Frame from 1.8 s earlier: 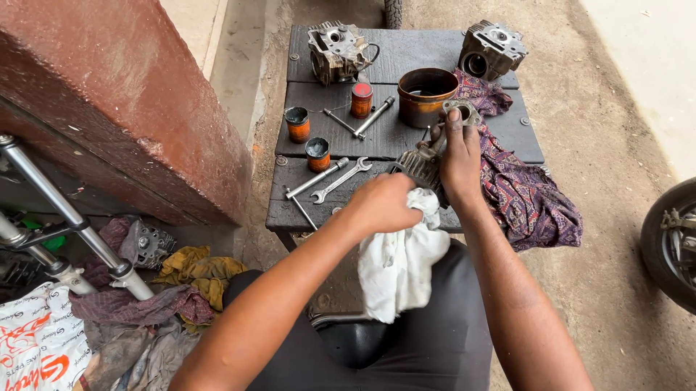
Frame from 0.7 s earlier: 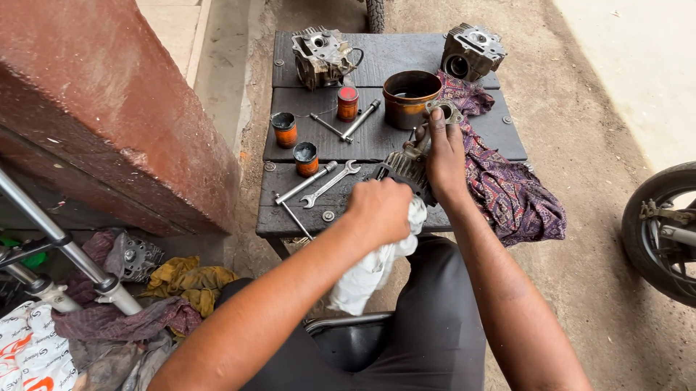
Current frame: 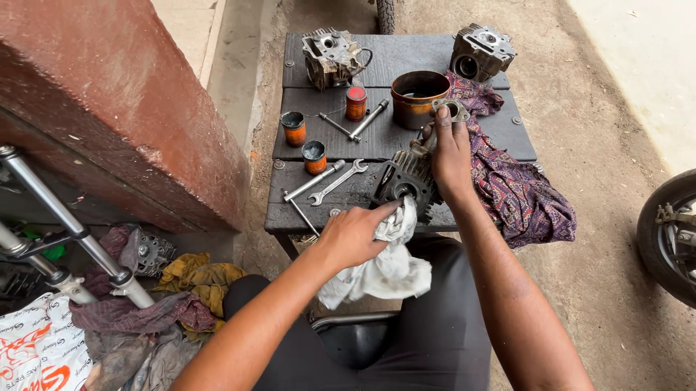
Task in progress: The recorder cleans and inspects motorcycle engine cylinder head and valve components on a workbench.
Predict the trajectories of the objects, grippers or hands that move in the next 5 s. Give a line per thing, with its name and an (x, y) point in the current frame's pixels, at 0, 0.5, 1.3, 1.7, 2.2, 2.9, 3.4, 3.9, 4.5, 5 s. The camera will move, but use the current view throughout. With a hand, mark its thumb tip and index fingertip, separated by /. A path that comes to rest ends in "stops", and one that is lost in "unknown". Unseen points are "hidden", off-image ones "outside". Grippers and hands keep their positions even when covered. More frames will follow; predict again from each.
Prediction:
white rag: (386, 264) (331, 244) (384, 267) (374, 259) (362, 239) (373, 251) (404, 255) (321, 240) (392, 252) (402, 277)
cylinder head with intake pipe: (409, 179) (409, 179) (409, 182) (410, 177) (410, 184) (414, 176) (415, 177) (416, 178) (417, 165) (412, 180)
left hand: (384, 245)/(397, 198) (395, 214)/(400, 192) (388, 238)/(397, 199) (393, 235)/(386, 220) (364, 222)/(357, 214) (395, 207)/(389, 206) (399, 212)/(400, 203) (384, 213)/(412, 190) (407, 204)/(400, 195) (404, 235)/(408, 194)

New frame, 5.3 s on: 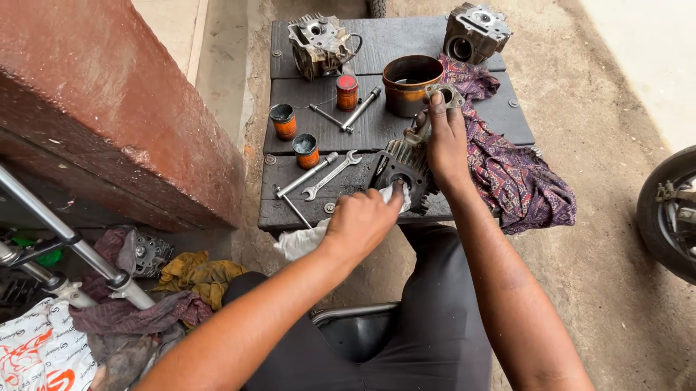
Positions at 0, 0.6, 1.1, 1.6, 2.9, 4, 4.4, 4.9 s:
white rag: (310, 239) (376, 261) (396, 196) (380, 243) (369, 223) (364, 241) (409, 251) (492, 216)
cylinder head with intake pipe: (403, 172) (401, 174) (401, 168) (405, 170) (398, 170) (406, 169) (399, 167) (391, 183)
left hand: (381, 206)/(399, 180) (369, 236)/(370, 237) (393, 196)/(399, 183) (396, 195)/(385, 189) (356, 175)/(346, 168) (382, 192)/(394, 184) (392, 199)/(396, 180) (472, 228)/(461, 189)
right hand: (439, 95)/(425, 100) (441, 95)/(427, 100) (437, 90)/(421, 98) (438, 95)/(425, 98) (432, 93)/(419, 104) (441, 97)/(425, 103) (435, 94)/(422, 103) (427, 102)/(416, 108)

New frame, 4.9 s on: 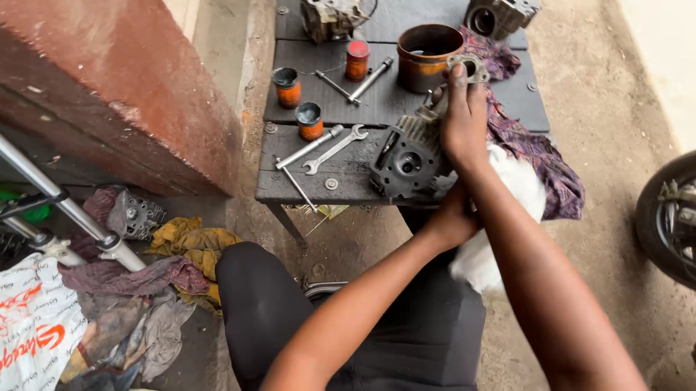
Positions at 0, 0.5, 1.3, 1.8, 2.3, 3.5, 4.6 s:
white rag: (509, 201) (550, 172) (536, 170) stops
cylinder head with intake pipe: (411, 157) (422, 151) (422, 156) (422, 156) (422, 156) (427, 132) (427, 136)
small engine valve: hidden hidden hidden (531, 230) (399, 196) hidden hidden
left hand: (488, 212)/(481, 170) (521, 194)/(533, 156) (412, 202)/(398, 171) (425, 217)/(413, 204) (396, 194)/(375, 178) (432, 157)/(421, 142) (432, 168)/(414, 138)
right hand: (460, 68)/(446, 75) (467, 67)/(457, 66) (452, 102)/(466, 97) (517, 208)/(511, 210) (467, 190)/(471, 185) (448, 84)/(444, 88) (432, 104)/(452, 85)

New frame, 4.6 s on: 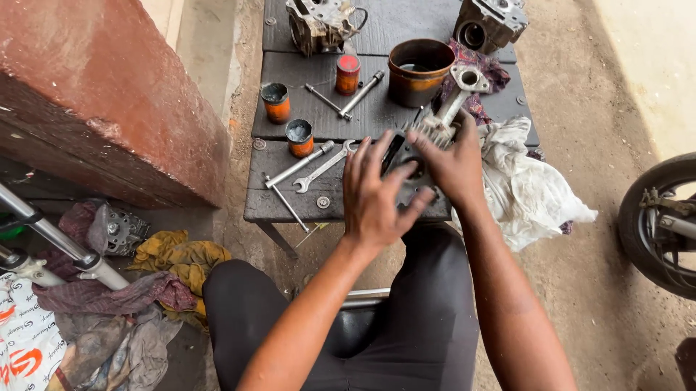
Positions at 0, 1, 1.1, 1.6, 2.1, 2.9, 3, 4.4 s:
cylinder head with intake pipe: (421, 157) (425, 163) (421, 162) (422, 166) (418, 165) (420, 168) (416, 183) (409, 165)
round brown-orange container: (420, 71) (420, 71) (420, 71) (420, 71) (420, 71) (420, 71) (420, 71) (436, 51)
small engine valve: (418, 114) (398, 106) (403, 122) (423, 174) hidden hidden hidden hidden
left hand: (429, 193)/(410, 161) (397, 116)/(390, 119) (400, 136)/(395, 135) (415, 177)/(413, 171) (415, 185)/(419, 177) (414, 180)/(392, 133) (423, 188)/(395, 115) (411, 162)/(384, 125)
right hand: (427, 128)/(445, 108) (446, 123)/(461, 116) (434, 119)/(449, 116) (413, 133)/(451, 111) (412, 135)/(449, 111) (415, 137)/(444, 108) (409, 147)/(423, 108) (438, 73)/(432, 26)

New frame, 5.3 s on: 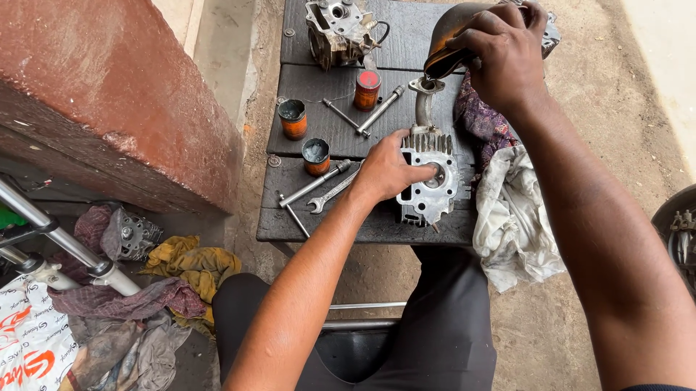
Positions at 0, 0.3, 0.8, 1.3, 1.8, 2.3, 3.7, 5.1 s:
cylinder head with intake pipe: (431, 177) (431, 177) (432, 179) (433, 184) (428, 196) (473, 154) (532, 186) (521, 74)
round brown-orange container: (457, 41) (458, 40) (457, 55) (449, 96) (442, 104) stops
left hand: (433, 175)/(405, 133) (432, 175)/(406, 134) (433, 177)/(404, 133) (436, 179)/(418, 135) (430, 202)/(417, 147) (452, 175)/(468, 92) (530, 171)/(512, 148) (475, 85)/(489, 74)
right hand: (471, 59)/(461, 49) (474, 57)/(457, 51) (467, 78)/(455, 39) (442, 117)/(459, 47) (476, 159)/(440, 153) (541, 112)/(466, 89) (498, 187)/(512, 170) (502, 173)/(520, 172)

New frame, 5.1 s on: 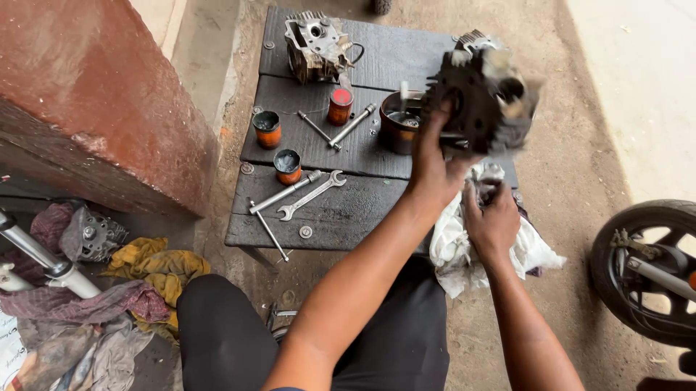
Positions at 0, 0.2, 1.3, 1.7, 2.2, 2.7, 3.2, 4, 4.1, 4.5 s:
cylinder head with intake pipe: (484, 100) (472, 146) (387, 199) (389, 221) (400, 220) (400, 223) stops
round brown-orange container: (405, 122) (405, 122) (405, 122) (405, 122) (405, 122) (411, 118) (426, 168) stops
left hand: (442, 107)/(456, 97) (449, 140)/(441, 126) (374, 200)/(366, 155) (378, 232)/(382, 167) (392, 247)/(389, 187) (391, 251)/(390, 201) (395, 246)/(394, 197) stops
right hand: (466, 190)/(483, 190) (486, 197)/(494, 194) (410, 175)/(406, 162) (401, 222)/(400, 161) (417, 146)/(444, 75) (411, 139)/(417, 82) (436, 181)/(429, 135) (445, 182)/(434, 170) (445, 182)/(435, 171) (445, 181)/(428, 175)

